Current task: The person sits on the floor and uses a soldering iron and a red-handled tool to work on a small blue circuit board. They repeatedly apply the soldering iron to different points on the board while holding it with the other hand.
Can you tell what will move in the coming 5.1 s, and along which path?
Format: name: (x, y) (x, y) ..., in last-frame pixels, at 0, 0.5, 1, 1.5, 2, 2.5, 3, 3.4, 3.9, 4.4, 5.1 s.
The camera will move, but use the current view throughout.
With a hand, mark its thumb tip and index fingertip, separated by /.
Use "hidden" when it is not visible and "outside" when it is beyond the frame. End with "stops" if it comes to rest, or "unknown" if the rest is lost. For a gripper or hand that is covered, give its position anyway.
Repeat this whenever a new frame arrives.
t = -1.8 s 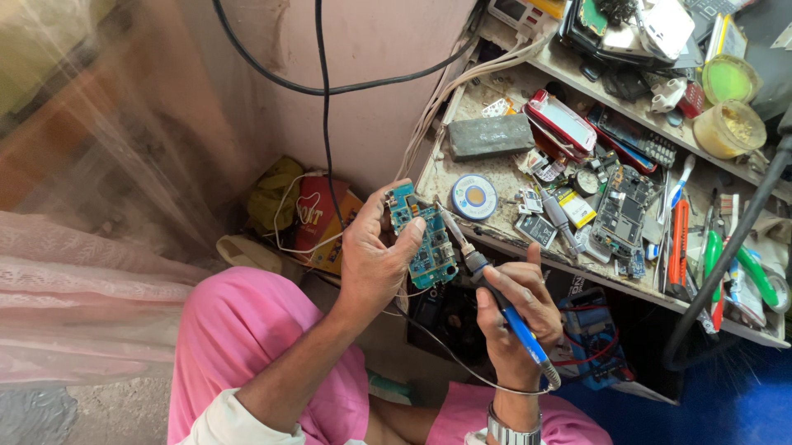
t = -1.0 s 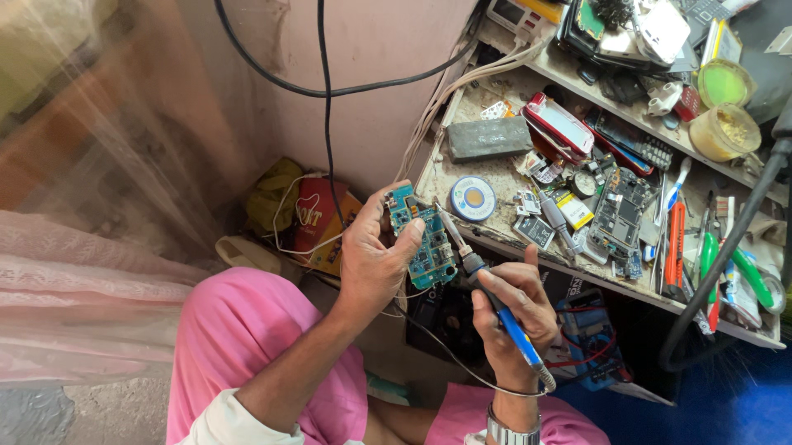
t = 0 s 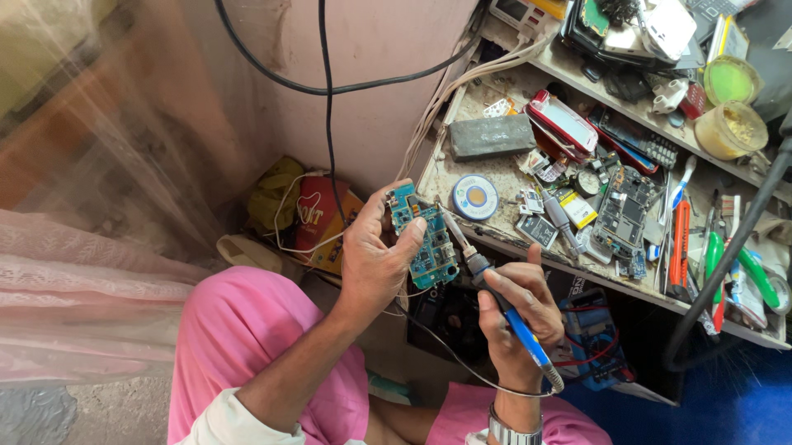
blue-handled soldering iron: (499, 298) (499, 298) (510, 300) (547, 318) (548, 322) (585, 312) (582, 310) (574, 311) (525, 290) (519, 290) (517, 290)
right hand: (484, 295)/(487, 274) (485, 294)/(488, 273) (496, 295)/(501, 272) (533, 306)/(545, 285) (541, 308)/(548, 292) (579, 288)/(580, 279) (578, 286)/(576, 276) (571, 290)/(568, 279) (520, 272)/(515, 264) (511, 272)/(505, 263) (507, 269)/(503, 264)

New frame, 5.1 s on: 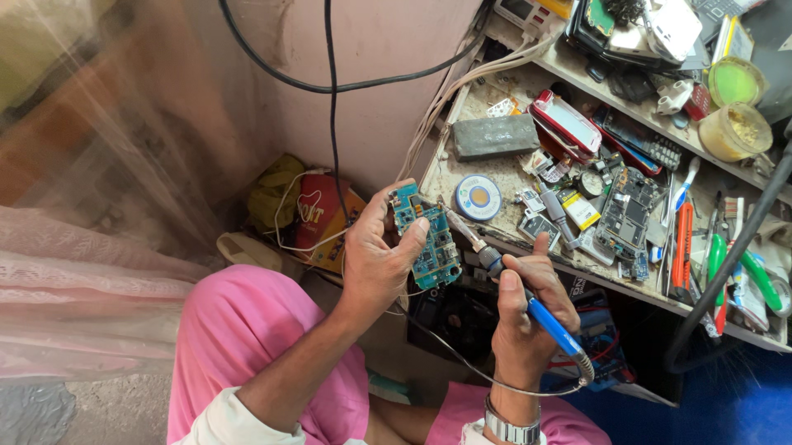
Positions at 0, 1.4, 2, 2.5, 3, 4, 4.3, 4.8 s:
blue-handled soldering iron: (519, 290) (519, 290) (518, 290) (517, 290) (519, 291) (520, 291) (520, 291) (549, 295)
right hand: (509, 270)/(504, 264) (507, 270)/(506, 261) (508, 270)/(505, 262) (508, 271)/(505, 262) (511, 271)/(505, 261) (511, 271)/(506, 261) (513, 272)/(508, 262) (549, 282)/(544, 267)

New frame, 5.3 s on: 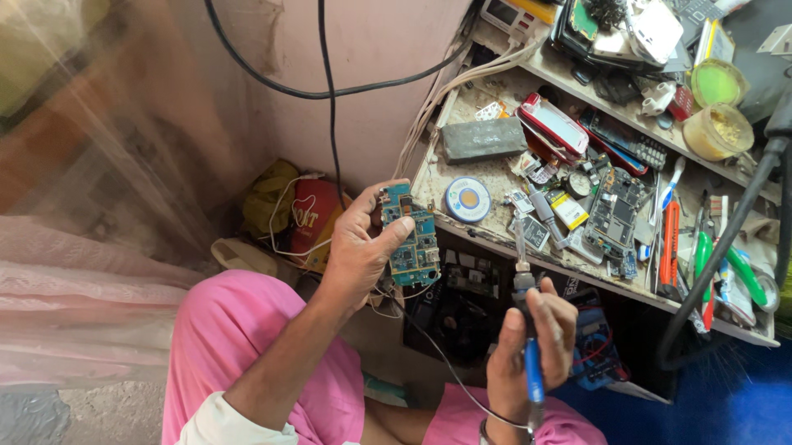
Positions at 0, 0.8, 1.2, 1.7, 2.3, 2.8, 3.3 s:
small blue circuit board: (410, 236) (413, 247) (459, 325) (503, 333) (505, 339) (477, 343) (456, 349)
blue-handled soldering iron: (528, 319) (526, 361) (511, 370) (550, 389) (559, 384) (544, 383) (522, 376)
left hand: (410, 222)/(407, 187) (414, 234)/(417, 195) (465, 322)/(471, 266) (436, 372)/(424, 323) outside (487, 401)/(479, 387) (496, 396)/(493, 357)
right hand: (514, 309)/(530, 291) (498, 343)/(520, 320) (471, 366)/(506, 340) (507, 378)/(545, 361) (508, 382)/(578, 362) (488, 389)/(576, 373) (519, 415)/(621, 393)

